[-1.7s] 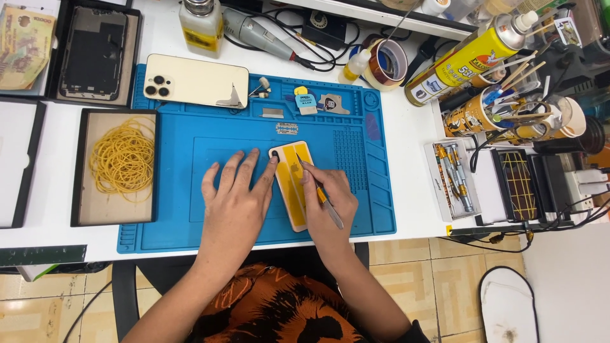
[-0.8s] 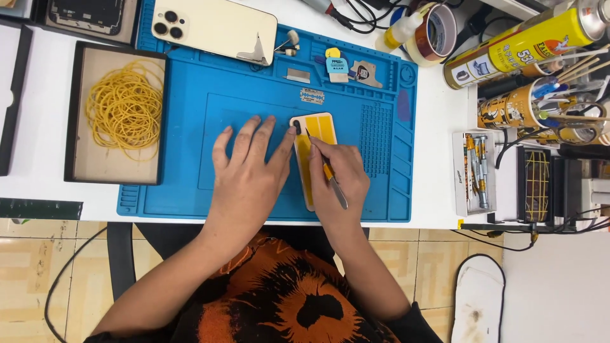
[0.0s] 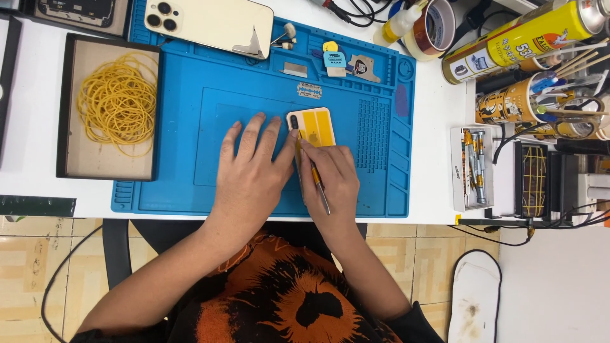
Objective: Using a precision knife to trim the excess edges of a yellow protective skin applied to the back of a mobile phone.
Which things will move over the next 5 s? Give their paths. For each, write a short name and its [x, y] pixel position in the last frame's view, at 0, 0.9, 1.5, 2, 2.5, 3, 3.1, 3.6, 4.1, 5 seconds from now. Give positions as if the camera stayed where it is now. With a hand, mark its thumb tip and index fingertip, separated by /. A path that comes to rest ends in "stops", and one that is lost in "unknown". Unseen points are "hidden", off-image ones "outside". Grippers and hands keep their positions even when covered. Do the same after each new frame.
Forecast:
precision knife: [315, 175] [352, 177] [349, 176] [331, 181] [317, 174] [317, 173] [318, 174] [316, 176] [316, 179] [320, 198]
left hand: [284, 159]/[296, 138] [284, 153]/[299, 141] [286, 148]/[304, 132] [264, 155]/[292, 140] [268, 152]/[288, 139] [300, 138]/[302, 135] [300, 135]/[303, 135] [295, 133]/[305, 132] stops
right hand: [301, 154]/[297, 143] [338, 151]/[334, 143] [337, 154]/[332, 146] [316, 160]/[314, 149] [301, 152]/[297, 145] [300, 153]/[301, 144] [302, 153]/[301, 143] [299, 154]/[300, 145] [297, 158]/[300, 147] [302, 177]/[304, 165]

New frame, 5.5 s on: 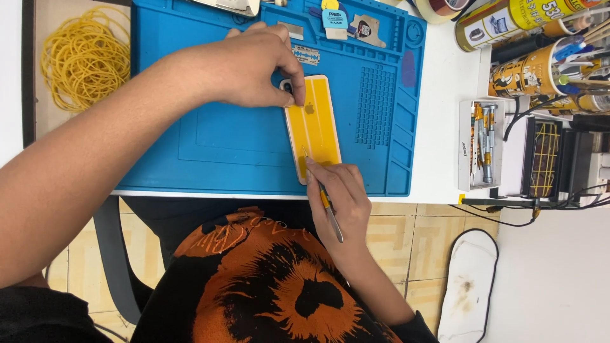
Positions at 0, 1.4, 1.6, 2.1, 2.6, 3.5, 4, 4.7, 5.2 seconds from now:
phone with yellow skin: [312, 129] [319, 135] [324, 139] [331, 141] [337, 144] [315, 129] stops
precision knife: [325, 200] [377, 241] [406, 224] [413, 217] [380, 213] [303, 172] [296, 173] [296, 188] [296, 200]
left hand: [294, 105]/[303, 102] [302, 107]/[304, 107] [302, 113]/[304, 61] [363, 175]/[331, 111] [307, 180]/[344, 98] [249, 146]/[269, 127] [260, 150]/[266, 123] [258, 153]/[267, 126] [255, 153]/[267, 127]
right hand: [305, 177]/[306, 163] [355, 214]/[354, 201] [392, 194]/[390, 182] [410, 188]/[410, 176] [366, 188]/[369, 178] [288, 151]/[288, 135] [283, 152]/[282, 136] [285, 168]/[283, 152] [286, 178]/[282, 162]

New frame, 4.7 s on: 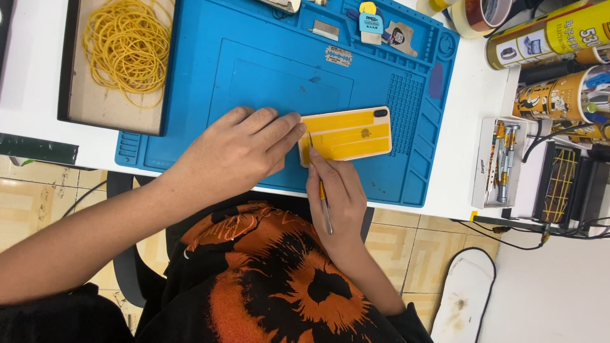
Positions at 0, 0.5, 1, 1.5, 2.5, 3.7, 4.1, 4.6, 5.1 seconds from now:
precision knife: [321, 189] [320, 200] [324, 208] [329, 220] [341, 162] [330, 187] [334, 199] [340, 212] [373, 200]
left hand: [287, 150]/[300, 124] [284, 150]/[300, 126] [283, 153]/[299, 125] [282, 150]/[301, 125] [294, 142]/[309, 116] [290, 142]/[309, 113] [290, 147]/[308, 116] stops
right hand: [312, 167]/[313, 152] [312, 178]/[311, 162] [314, 187]/[311, 170] [317, 198]/[316, 183] [328, 142]/[327, 129] [318, 166]/[319, 152] [321, 177]/[321, 163] [327, 190]/[328, 177] [356, 181]/[353, 166]

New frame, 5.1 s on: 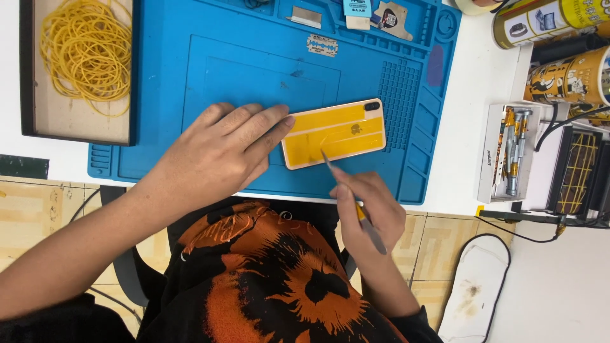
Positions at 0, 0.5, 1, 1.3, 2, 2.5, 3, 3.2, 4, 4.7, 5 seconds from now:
precision knife: [357, 208] [334, 166] [329, 180] [328, 191] [333, 217] [336, 222] [366, 177] [350, 168] [333, 181] [338, 207] [342, 218]
right hand: [339, 187]/[336, 172] [317, 145]/[314, 132] [313, 160]/[311, 142] [314, 167]/[312, 155] [319, 193]/[317, 180] [323, 200]/[320, 188] [345, 156]/[340, 144] [330, 148]/[326, 132] [318, 160]/[315, 144] [326, 184]/[322, 170] [327, 194]/[325, 182]

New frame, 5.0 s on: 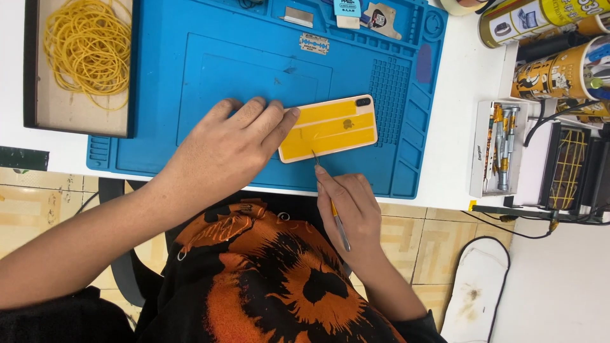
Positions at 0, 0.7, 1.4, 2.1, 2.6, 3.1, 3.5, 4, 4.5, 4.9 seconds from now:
precision knife: [334, 207] [353, 200] [340, 156] [335, 183] [342, 204] [344, 208] [360, 203] [353, 154] [346, 161] [347, 186]
left hand: [262, 133]/[291, 107] [263, 132]/[290, 110] [277, 138]/[300, 109] [275, 137]/[297, 110] [269, 137]/[298, 111] [269, 135]/[300, 111] [267, 137]/[299, 112] [282, 131]/[309, 109] stops
right hand: [319, 185]/[317, 172] [336, 181]/[333, 168] [324, 139]/[321, 123] [322, 162]/[318, 147] [329, 182]/[326, 168] [331, 186]/[329, 175] [343, 183]/[340, 172] [335, 137]/[333, 122] [328, 147]/[329, 129] [332, 167]/[330, 150]

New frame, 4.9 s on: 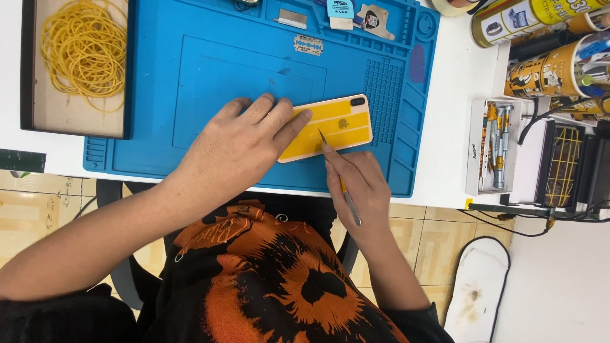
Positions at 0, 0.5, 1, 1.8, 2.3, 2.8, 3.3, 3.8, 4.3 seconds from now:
precision knife: [342, 184] [349, 203] [370, 191] [353, 157] [358, 185] [363, 202] [382, 187] [364, 149] [364, 172]
left hand: [280, 133]/[304, 106] [274, 133]/[306, 108] [274, 134]/[308, 110] [294, 129]/[315, 107] [290, 130]/[315, 107] [291, 132]/[316, 109] [291, 131]/[317, 110] [303, 128]/[322, 105] [297, 129]/[323, 105]
right hand: [327, 166]/[324, 149] [334, 183]/[331, 169] [352, 173]/[349, 160] [336, 141]/[333, 125] [343, 165]/[339, 150] [348, 181]/[345, 169] [364, 170]/[359, 155] [347, 133]/[343, 118] [349, 153]/[346, 141]

